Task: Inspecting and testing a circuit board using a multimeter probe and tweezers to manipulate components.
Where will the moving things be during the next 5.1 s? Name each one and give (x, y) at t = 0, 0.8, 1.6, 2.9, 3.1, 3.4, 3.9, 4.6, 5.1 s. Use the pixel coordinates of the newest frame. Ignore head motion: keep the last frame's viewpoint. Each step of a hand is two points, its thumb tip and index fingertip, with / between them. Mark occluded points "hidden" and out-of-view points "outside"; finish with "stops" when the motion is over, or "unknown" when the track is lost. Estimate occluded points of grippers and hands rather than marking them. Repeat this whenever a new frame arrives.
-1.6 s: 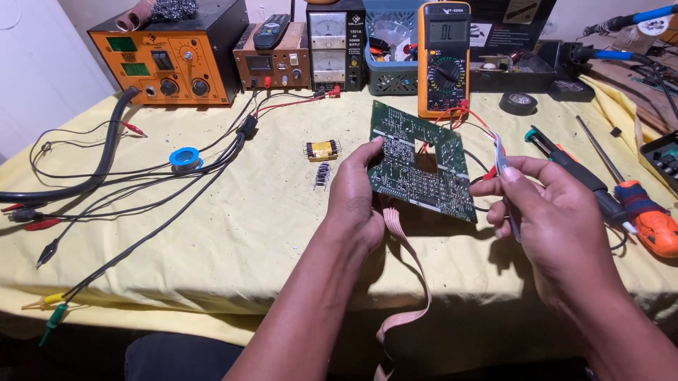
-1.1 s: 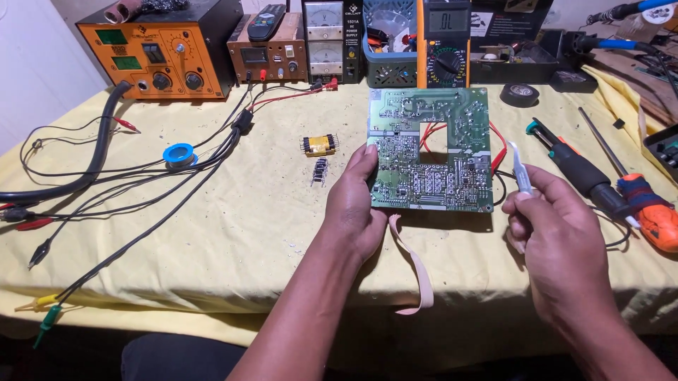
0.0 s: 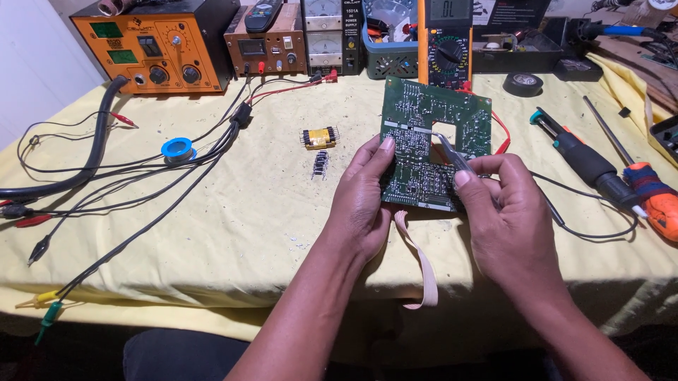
metal tweezers: (460, 164) (502, 171) (489, 198) (469, 204) (471, 204) (470, 204) (470, 205) (470, 205) (476, 204)
left hand: (394, 141)/(397, 133) (382, 147)/(385, 133) (378, 148)/(379, 137) stops
right hand: (460, 174)/(466, 180) (510, 183)/(508, 148) (486, 204)/(476, 179) (460, 207)/(453, 183) (460, 209)/(453, 185) (459, 210)/(452, 185) (460, 211)/(451, 185) (459, 213)/(451, 186) (471, 211)/(463, 186)

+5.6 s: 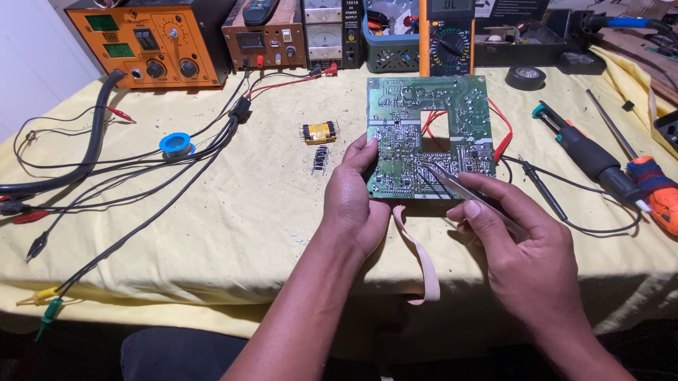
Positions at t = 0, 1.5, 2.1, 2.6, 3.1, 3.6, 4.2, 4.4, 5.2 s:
metal tweezers: (475, 197) (477, 196) (478, 191) (492, 192) (471, 200) (488, 190) (467, 190) (467, 190) (472, 198)
right hand: (468, 205)/(460, 178) (476, 206)/(466, 179) (474, 203)/(464, 175) (488, 204)/(479, 176) (468, 211)/(458, 183) (486, 199)/(476, 174) (463, 200)/(453, 172) (464, 200)/(455, 175) (470, 206)/(459, 181)

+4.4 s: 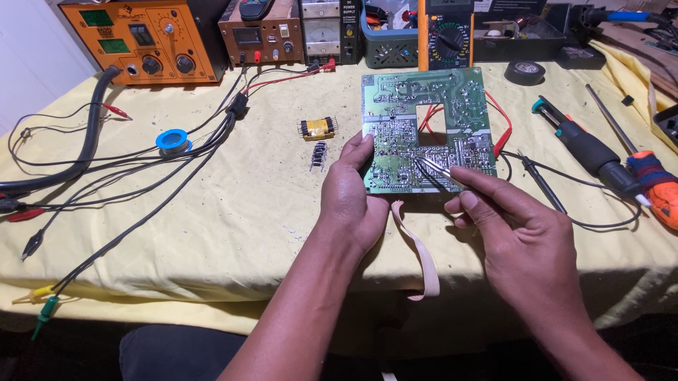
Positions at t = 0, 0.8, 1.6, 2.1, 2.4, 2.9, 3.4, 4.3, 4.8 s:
metal tweezers: (467, 185) (472, 194) (469, 197) (474, 196) (483, 195) (473, 204) (473, 204) (468, 185) (466, 169)
right hand: (464, 196)/(455, 170) (470, 201)/(458, 176) (467, 206)/(454, 182) (471, 205)/(459, 179) (484, 204)/(469, 180) (471, 212)/(460, 186) (472, 212)/(460, 187) (467, 191)/(455, 169) (465, 176)/(453, 153)

